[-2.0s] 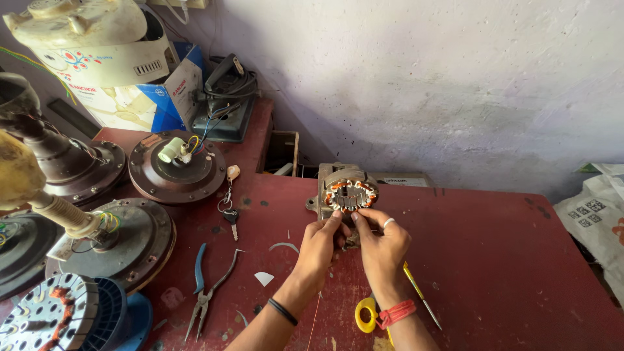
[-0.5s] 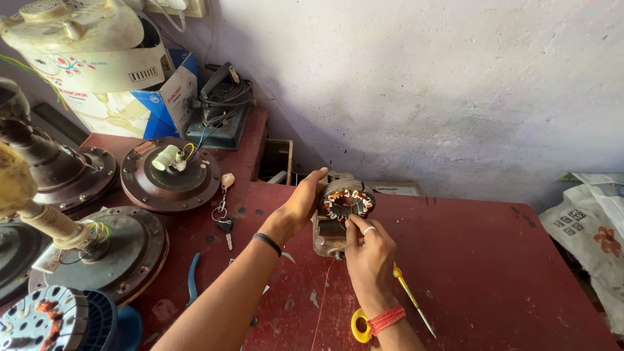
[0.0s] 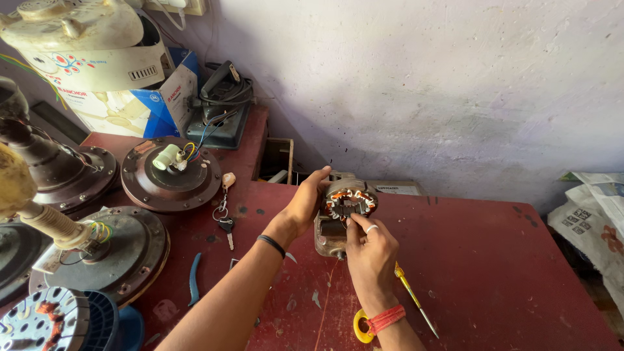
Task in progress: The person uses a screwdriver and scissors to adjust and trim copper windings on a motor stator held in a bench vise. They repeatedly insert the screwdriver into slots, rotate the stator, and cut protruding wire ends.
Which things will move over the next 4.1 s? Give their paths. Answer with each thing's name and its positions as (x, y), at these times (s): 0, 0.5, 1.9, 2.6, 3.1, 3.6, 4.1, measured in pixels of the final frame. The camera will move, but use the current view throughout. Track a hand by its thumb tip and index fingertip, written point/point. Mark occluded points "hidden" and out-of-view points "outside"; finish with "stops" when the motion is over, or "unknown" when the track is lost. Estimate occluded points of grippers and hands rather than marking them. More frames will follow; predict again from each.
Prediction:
thin copper wire: (329, 285) (325, 286) (326, 282) (328, 275) stops
left hand: (326, 169)/(350, 190) (322, 167)/(349, 188) (348, 219)/(351, 202) (316, 210)/(336, 205) (314, 197)/(330, 204) (317, 190)/(332, 201) (319, 183)/(336, 197)
right hand: (350, 223)/(353, 215) (352, 223)/(356, 215) (356, 221)/(360, 221) (338, 232)/(340, 228) (349, 225)/(357, 221) (354, 219)/(357, 224) (355, 221)/(357, 227)

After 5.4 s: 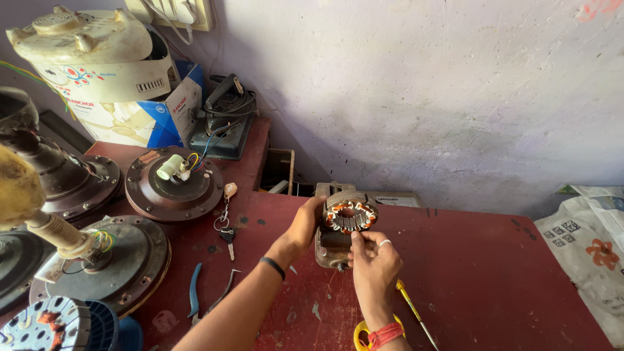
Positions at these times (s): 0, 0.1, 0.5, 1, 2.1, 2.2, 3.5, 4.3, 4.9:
yellow-handled screwdriver: (405, 293) (405, 293) (405, 293) (405, 293) (405, 293) (405, 293) (450, 297) (388, 295) (375, 294)
thin copper wire: (331, 281) (330, 281) (332, 281) (333, 282) (337, 273) (338, 273) (334, 314) stops
left hand: (322, 197)/(340, 207) (318, 201)/(337, 209) (330, 229)/(346, 213) (349, 237)/(347, 214) (348, 237)/(350, 217) (347, 237)/(349, 218) (350, 235)/(349, 214) stops
right hand: (355, 234)/(357, 235) (352, 236)/(355, 237) (335, 248)/(336, 248) (337, 247)/(338, 253) (331, 282)/(337, 287) (330, 286)/(336, 292) (404, 262)/(404, 255) (366, 257)/(369, 252) (361, 255)/(364, 259)

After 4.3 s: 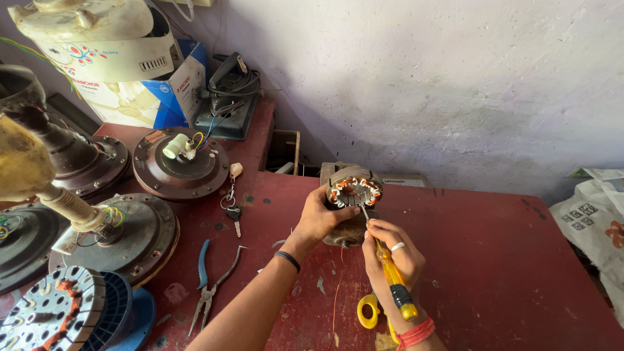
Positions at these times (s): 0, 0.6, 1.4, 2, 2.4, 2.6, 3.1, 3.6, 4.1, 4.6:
yellow-handled screwdriver: (389, 269) (376, 269) (384, 274) (407, 253) (428, 248) (428, 248) (480, 200) (406, 129) (367, 132) (349, 151)
right hand: (368, 232)/(371, 228) (363, 232)/(366, 235) (366, 234)/(368, 233) (379, 223)/(382, 221) (395, 221)/(393, 223) (397, 221)/(397, 223) (444, 175)/(450, 169) (392, 135)/(390, 144) (352, 157)/(356, 158) (350, 173)/(343, 173)

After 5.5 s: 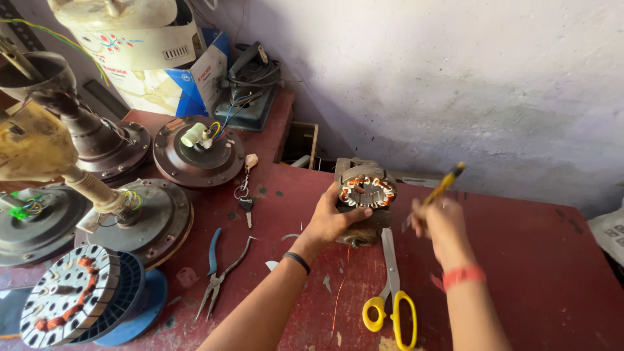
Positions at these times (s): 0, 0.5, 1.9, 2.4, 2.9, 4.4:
yellow-handled screwdriver: (434, 195) (428, 258) (426, 270) stops
thin copper wire: (339, 291) (339, 291) (344, 266) (343, 267) (342, 276) (321, 314)
left hand: (370, 213)/(361, 191) (354, 247)/(330, 217) (332, 270)/(343, 279) (332, 275)/(343, 284) (341, 292)/(348, 301) (363, 215)/(359, 187)
right hand: (416, 204)/(419, 209) (416, 259)/(426, 248) (364, 214)/(409, 155) (361, 212)/(377, 172) (362, 214)/(372, 186) (349, 249)/(344, 250)

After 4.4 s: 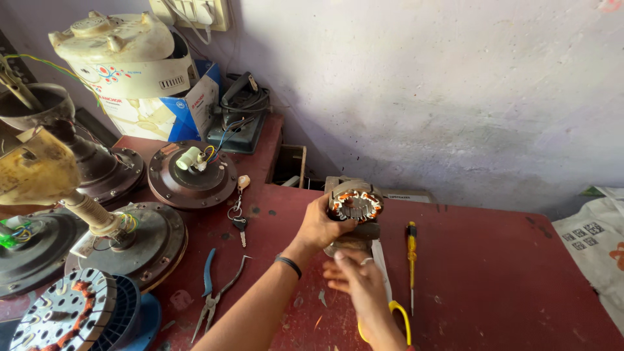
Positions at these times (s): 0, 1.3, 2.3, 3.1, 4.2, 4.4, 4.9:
thin copper wire: (320, 320) (354, 344) (369, 276) (356, 293) (355, 231) (353, 273) (361, 234)
left hand: (355, 223)/(350, 198) (350, 288)/(347, 273) (349, 219)/(355, 238) (346, 213)/(342, 241) (354, 173)/(361, 194) (349, 170)/(359, 195) (348, 167)/(349, 182)
right hand: (343, 256)/(338, 258) (348, 240)/(345, 221) (364, 226)/(365, 223) (355, 233)/(356, 233) (359, 222)/(361, 218) (356, 224)/(360, 227) (359, 241)/(358, 242)

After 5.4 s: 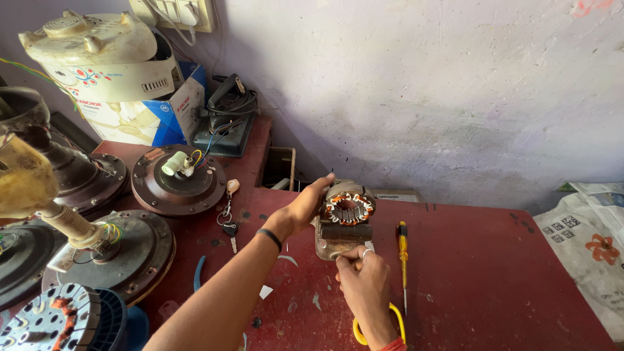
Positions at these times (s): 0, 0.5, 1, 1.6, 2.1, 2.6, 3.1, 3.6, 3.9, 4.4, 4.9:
yellow-handled screwdriver: (404, 263) (404, 263) (404, 263) (404, 263) (404, 263) (404, 263) (404, 263) (404, 263) (404, 263) (398, 255) (458, 244)
thin copper wire: (341, 244) (341, 246) (338, 251) (336, 249) (336, 249) (335, 249) (338, 257) (335, 282) hidden hidden hidden
left hand: (332, 177)/(351, 201) (334, 227)/(346, 208) (353, 231)/(347, 204) (355, 233)/(350, 205) (356, 228)/(342, 207) stops
right hand: (340, 256)/(340, 259) (339, 260)/(340, 263) (336, 262)/(337, 263) (333, 257)/(334, 261) (332, 255)/(332, 260) (332, 255)/(332, 259) (334, 263)/(336, 270) (329, 300)/(332, 305) (392, 269)/(408, 274) (399, 273)/(399, 278) (396, 223)/(400, 219)

